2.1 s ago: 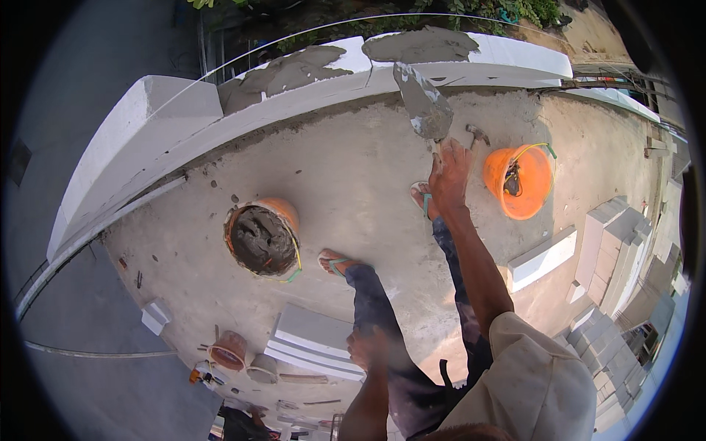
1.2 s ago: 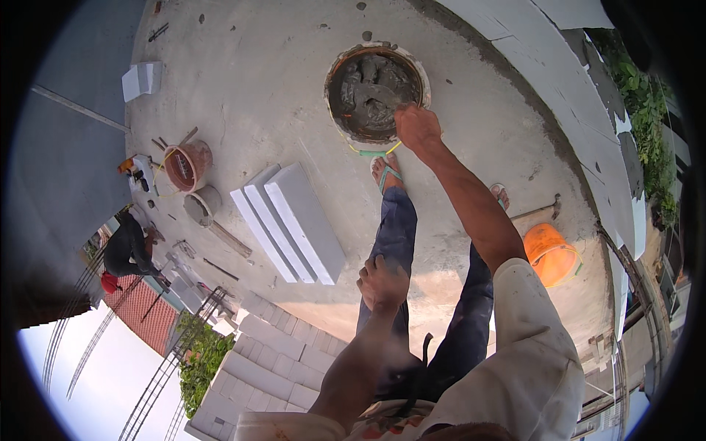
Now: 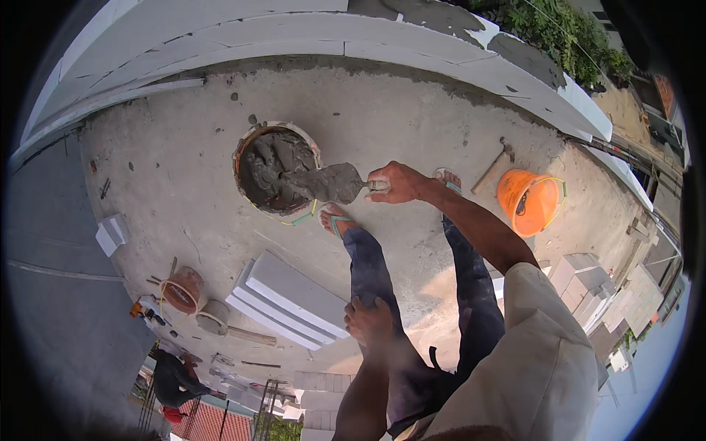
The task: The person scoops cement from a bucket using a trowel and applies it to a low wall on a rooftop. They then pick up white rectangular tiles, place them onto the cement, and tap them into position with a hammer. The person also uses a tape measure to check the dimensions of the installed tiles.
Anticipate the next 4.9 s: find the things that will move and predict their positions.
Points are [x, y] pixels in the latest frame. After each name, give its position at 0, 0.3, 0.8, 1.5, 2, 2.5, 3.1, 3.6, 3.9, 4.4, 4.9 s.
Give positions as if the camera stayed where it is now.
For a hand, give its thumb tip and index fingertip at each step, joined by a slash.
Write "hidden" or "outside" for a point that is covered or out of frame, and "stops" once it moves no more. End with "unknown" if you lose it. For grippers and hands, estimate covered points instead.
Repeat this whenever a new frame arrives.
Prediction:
metal trowel with wooden handle: [342, 183] [514, 127] [583, 121] [562, 130] [536, 126] [488, 71] [323, 183] [294, 182] [302, 186] [290, 192] [398, 67]
right hand: [374, 200]/[374, 184] [525, 165]/[525, 155] [592, 153]/[599, 130] [553, 166]/[561, 155] [529, 157]/[540, 147] [482, 114]/[496, 97] [345, 203]/[348, 189] [305, 194]/[305, 190] [314, 196]/[319, 185] [307, 209]/[311, 192] [390, 114]/[390, 107]

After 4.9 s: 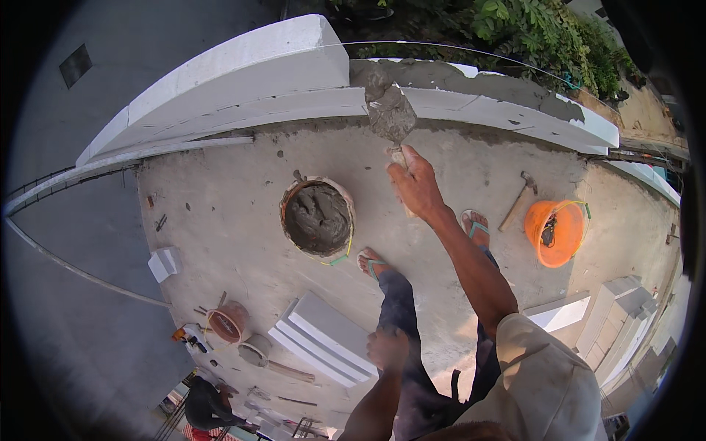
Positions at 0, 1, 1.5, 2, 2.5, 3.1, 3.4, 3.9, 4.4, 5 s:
metal trowel with wooden handle: [393, 126] [320, 137] [337, 233] [335, 242] [335, 242] [335, 242] [335, 242] [335, 242] hidden hidden
white rectangular block: [333, 330] [333, 330] [333, 330] [333, 330] [333, 330] [339, 327] [342, 341] [333, 386] [316, 350] outside
left hand: [399, 332]/[380, 329] [400, 336]/[381, 333] [401, 337]/[385, 335] [402, 338]/[391, 339] [366, 345]/[367, 348] [363, 339]/[348, 345] [362, 354]/[345, 357] [352, 408]/[329, 401] [309, 427]/[258, 386] unknown
right hand: [387, 166]/[389, 160] [299, 197]/[313, 184] [351, 260]/[359, 258] [446, 345]/[435, 319] [438, 336]/[429, 319] [436, 351]/[433, 332] [436, 352]/[431, 333] [483, 352]/[490, 339] [499, 323]/[499, 315] [474, 354]/[476, 348]

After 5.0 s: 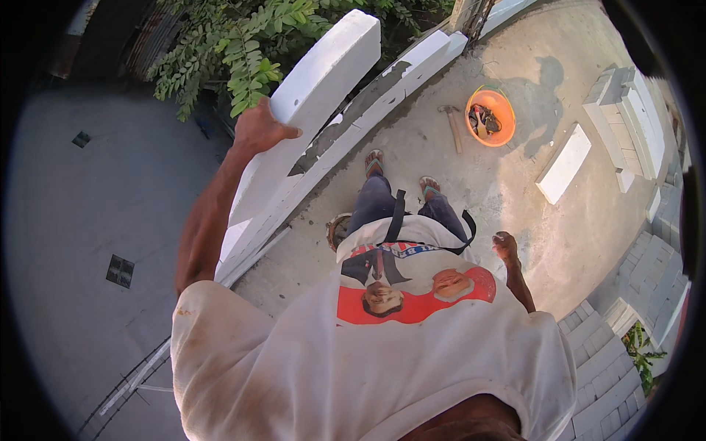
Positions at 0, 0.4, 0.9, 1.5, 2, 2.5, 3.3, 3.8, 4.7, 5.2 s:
white rectangular block: [303, 105] [338, 86] [344, 99] [350, 105] [346, 109] [348, 105] [352, 106] [352, 108] [354, 106] [337, 116]
left hand: [296, 137]/[266, 114] [333, 99]/[312, 76] [342, 115]/[320, 95] [351, 122]/[327, 103] [348, 126]/[327, 108] [347, 129]/[326, 111] [346, 131]/[327, 112] [347, 133]/[328, 113] [349, 131]/[329, 109] [328, 119]/[313, 115]
right hand: [491, 237]/[493, 233] [451, 283]/[455, 280] [429, 300]/[432, 299] [436, 295]/[440, 292] [433, 292]/[438, 289] [435, 285]/[439, 284] [434, 285]/[439, 284] [430, 280]/[434, 278] [437, 260]/[440, 258] [448, 169]/[453, 168]

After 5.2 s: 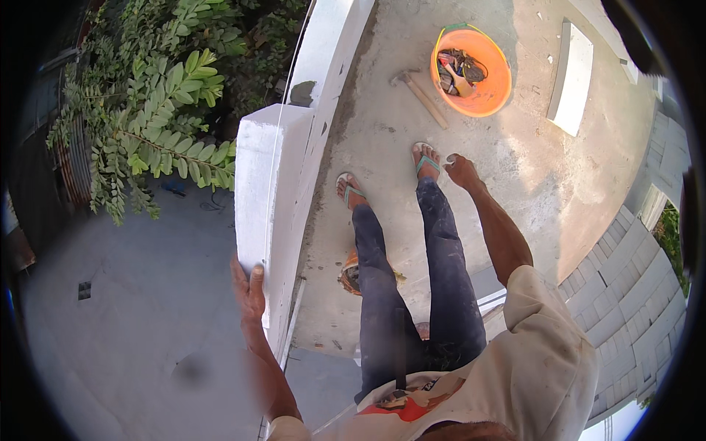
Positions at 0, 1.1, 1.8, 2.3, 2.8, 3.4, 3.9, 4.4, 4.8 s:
white rectangular block: [268, 209] [275, 182] [282, 180] [284, 179] [286, 193] [277, 200] [267, 197] [268, 195] [277, 193]
claw hammer with wooden handle: [421, 97] [397, 93] [356, 90] [355, 101] [416, 136] [346, 273] [302, 266] [303, 270] [297, 326]
left hand: [258, 268]/[240, 253] [280, 268]/[240, 245] [278, 266]/[246, 242] [281, 264]/[247, 240] [281, 274]/[241, 261] [279, 302]/[249, 297] [274, 304]/[252, 301] [272, 302]/[252, 300] [277, 297]/[248, 296]
right hand: [444, 166]/[448, 158] [397, 104]/[396, 77] [360, 101]/[352, 69] [360, 110]/[356, 88] [420, 136]/[424, 131] [369, 261]/[347, 251] [313, 253]/[309, 250] [317, 260]/[305, 254] [309, 326]/[320, 311]

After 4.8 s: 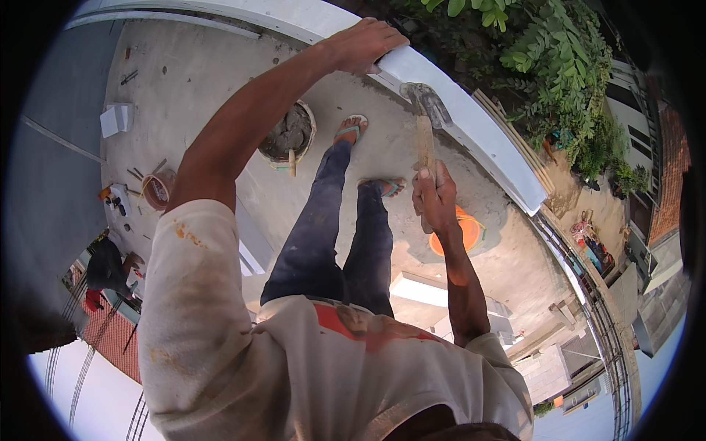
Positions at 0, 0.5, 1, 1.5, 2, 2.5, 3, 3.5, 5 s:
white rectangular block: [463, 116] [463, 118] [461, 121] [461, 121] [461, 121] [461, 121] [461, 121] [467, 123] [471, 137]
claw hammer with wooden handle: [426, 152] [448, 141] [456, 176] [460, 170] [442, 147] [427, 257] [452, 240] [469, 193] [504, 227]
left hand: [374, 65]/[406, 41] [370, 66]/[404, 41] [372, 70]/[401, 38] [378, 54]/[384, 6] [374, 50]/[381, 5] [440, 103]/[470, 62] [482, 159]/[526, 151] [478, 151]/[517, 158] [476, 155]/[514, 162]
right hand: [422, 166]/[416, 168] [447, 153]/[438, 161] [445, 190]/[436, 193] [450, 185]/[439, 187] [435, 165]/[434, 168] [422, 261]/[424, 255] [459, 234]/[457, 228] [477, 187]/[473, 186] [507, 219]/[506, 219]

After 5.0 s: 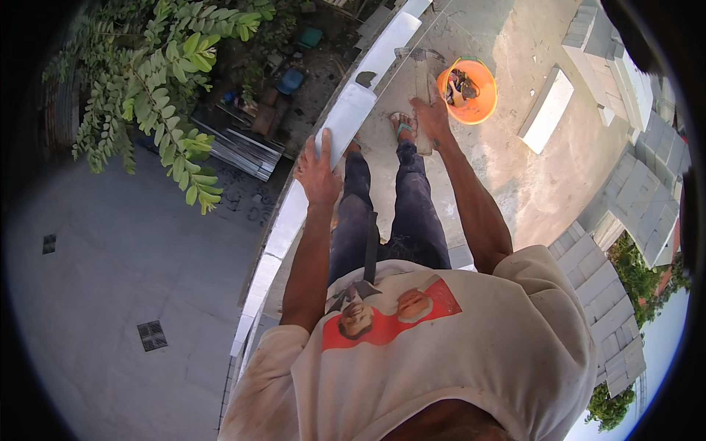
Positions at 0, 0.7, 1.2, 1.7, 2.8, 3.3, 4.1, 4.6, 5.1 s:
white rectangular block: [328, 143] [333, 140] [324, 154] [309, 171] stops
claw hammer with wooden handle: [422, 97] [420, 100] [431, 100] [464, 153] [327, 202] [346, 207] [485, 195] [484, 155] [484, 155]
left hand: [333, 170]/[326, 132] [338, 167]/[333, 128] [342, 163]/[336, 126] [336, 204]/[301, 201] [283, 237]/[246, 253] [280, 243]/[246, 257] [386, 241]/[369, 232] [421, 226]/[397, 209] [390, 159]/[379, 151]
right hand: [408, 103]/[416, 88] [412, 107]/[416, 82] [424, 107]/[422, 93] [466, 167]/[463, 156] [347, 214]/[318, 211] [374, 212]/[353, 199] [480, 202]/[481, 201] [488, 184]/[490, 175] [464, 96]/[467, 80]

